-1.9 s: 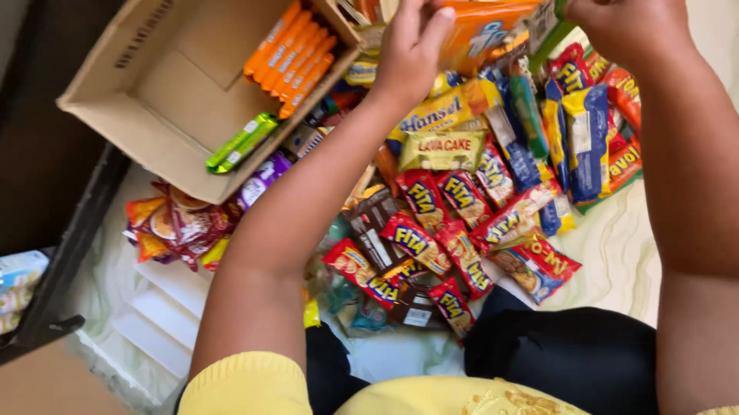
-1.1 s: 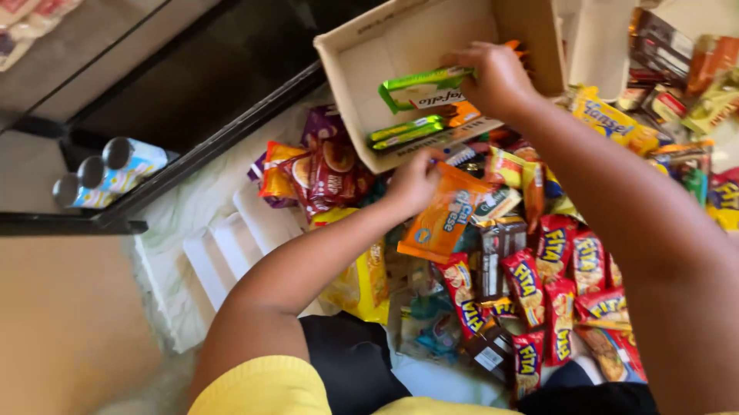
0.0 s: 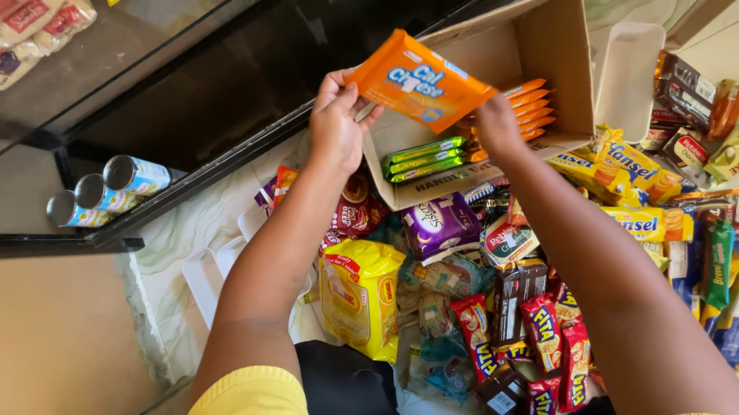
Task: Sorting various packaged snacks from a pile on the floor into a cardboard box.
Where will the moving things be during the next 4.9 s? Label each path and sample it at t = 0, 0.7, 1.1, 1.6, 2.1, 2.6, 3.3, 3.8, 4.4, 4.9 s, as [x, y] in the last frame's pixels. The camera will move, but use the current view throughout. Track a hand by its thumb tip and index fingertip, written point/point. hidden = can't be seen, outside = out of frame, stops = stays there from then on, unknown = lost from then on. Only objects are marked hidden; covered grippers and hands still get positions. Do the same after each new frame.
orange Cal Cheese wafer pack: [418, 83] [517, 71] [516, 67] [473, 90] stops
brown chocolate wafer pack: hidden hidden hidden hidden hidden [671, 174] [613, 184] [499, 119] [410, 113] [406, 109]
yellow Hansel biscuit pack: [641, 225] [641, 225] [641, 225] [641, 225] [641, 225] [587, 245] [527, 262] stops
left hand: [356, 83]/[358, 78] [479, 91]/[490, 68] [490, 98]/[505, 86] [616, 135]/[618, 130] [550, 252]/[561, 221] [525, 244]/[545, 231] [606, 197]/[618, 135] [465, 131]/[464, 104] [384, 113]/[386, 108] [386, 119]/[386, 122]
right hand: [464, 104]/[456, 98] [531, 70]/[516, 59] [527, 94]/[516, 70] [625, 111]/[629, 111] [625, 187]/[618, 162] [694, 185]/[682, 175] [615, 199]/[612, 178] [518, 143]/[517, 111] [420, 114]/[410, 104] [430, 113]/[419, 104]

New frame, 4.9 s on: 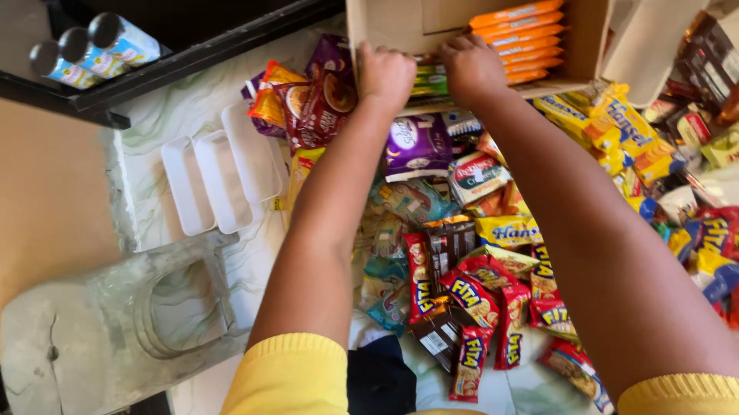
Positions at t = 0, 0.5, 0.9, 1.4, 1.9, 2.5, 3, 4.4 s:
brown chocolate wafer pack: [427, 59] hidden hidden hidden hidden hidden hidden [381, 48]
left hand: [402, 66]/[402, 69] [595, 151]/[603, 144] [585, 260]/[596, 234] [573, 222]/[570, 205] [521, 209]/[555, 175] [551, 247]/[542, 225] [602, 209]/[578, 195] [573, 163]/[573, 157]

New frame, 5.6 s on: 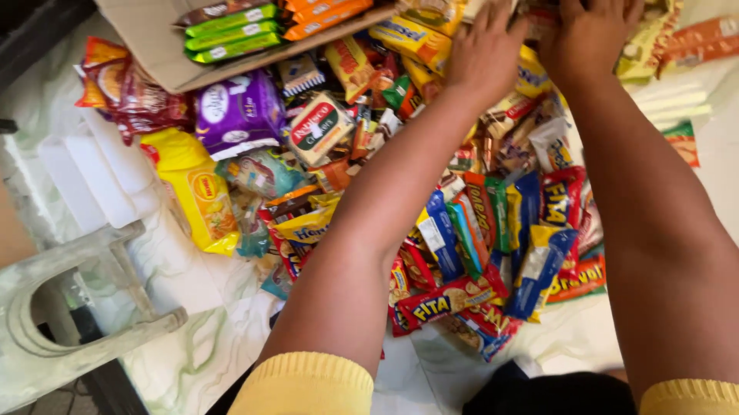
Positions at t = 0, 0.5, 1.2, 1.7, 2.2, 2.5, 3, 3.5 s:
brown chocolate wafer pack: hidden [465, 49] outside [247, 4] hidden hidden hidden hidden
yellow Hansel biscuit pack: [309, 225] [309, 225] [309, 225] [309, 225] [309, 225] [309, 225] [339, 203] [320, 193]
Rebisco Crackers packet: [318, 127] [318, 127] [318, 127] [318, 127] [318, 127] [303, 105] [337, 115] [337, 115]
left hand: [500, 58]/[522, 23] [419, 38]/[437, 15] outside [218, 18]/[221, 17] unknown
right hand: [561, 33]/[565, 4] [494, 65]/[485, 57] outside unknown

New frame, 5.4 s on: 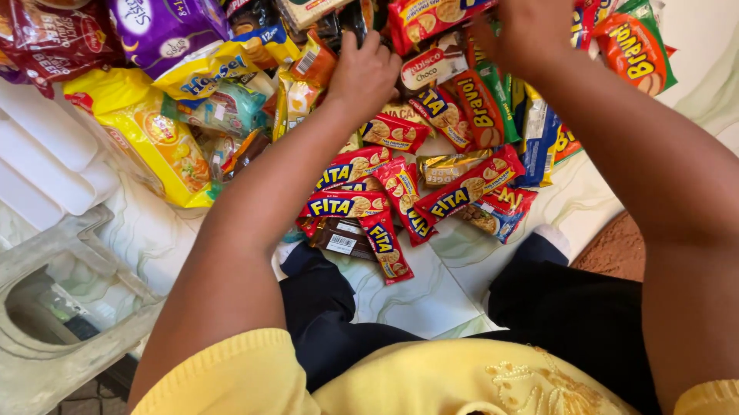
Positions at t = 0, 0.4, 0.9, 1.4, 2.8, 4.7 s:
brown chocolate wafer pack: [256, 195] [256, 195] [256, 195] [256, 195] [218, 139] hidden
left hand: [396, 94]/[387, 62] [349, 46]/[347, 44] [299, 64]/[295, 62] [341, 136]/[344, 116] [252, 129]/[253, 110] [316, 168]/[310, 164]

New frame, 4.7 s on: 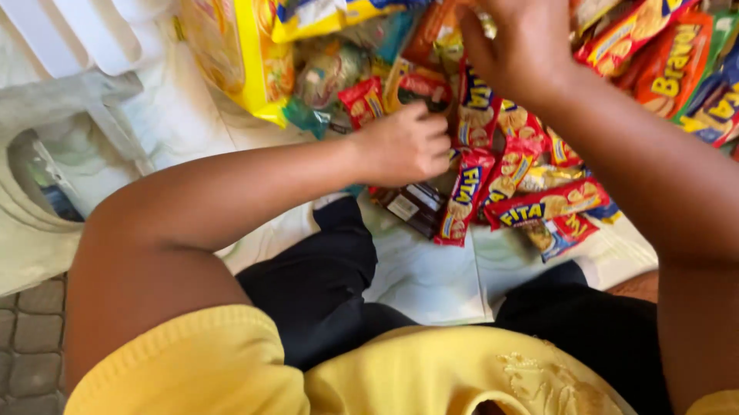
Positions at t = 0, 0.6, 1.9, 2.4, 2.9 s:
left hand: [427, 163]/[423, 158] [412, 195]/[434, 182] unknown

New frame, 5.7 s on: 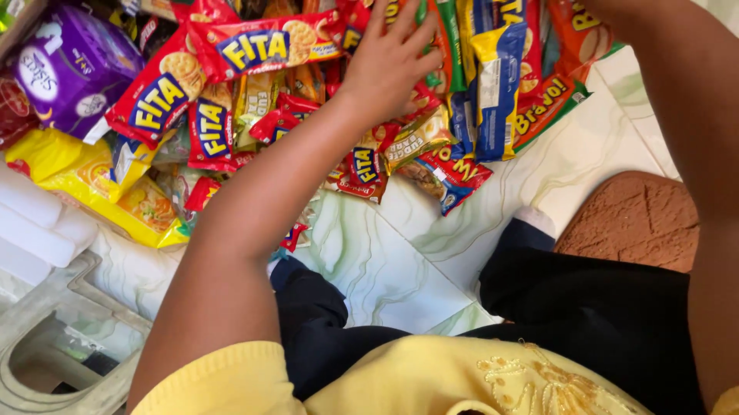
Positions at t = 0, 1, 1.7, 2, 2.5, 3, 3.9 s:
long red Fita cracker pack: [268, 46] [268, 46] [243, 183] [255, 149] [273, 93] [221, 11] [164, 69]
long red Fita cracker pack: [162, 92] [162, 92] [162, 92] [162, 92] hidden hidden [141, 121]
left hand: [413, 104]/[435, 50] [487, 90]/[484, 18] [377, 142]/[351, 100] [297, 126]/[282, 80] [215, 118]/[202, 96] [130, 168]/[97, 168] [124, 94]/[114, 80]

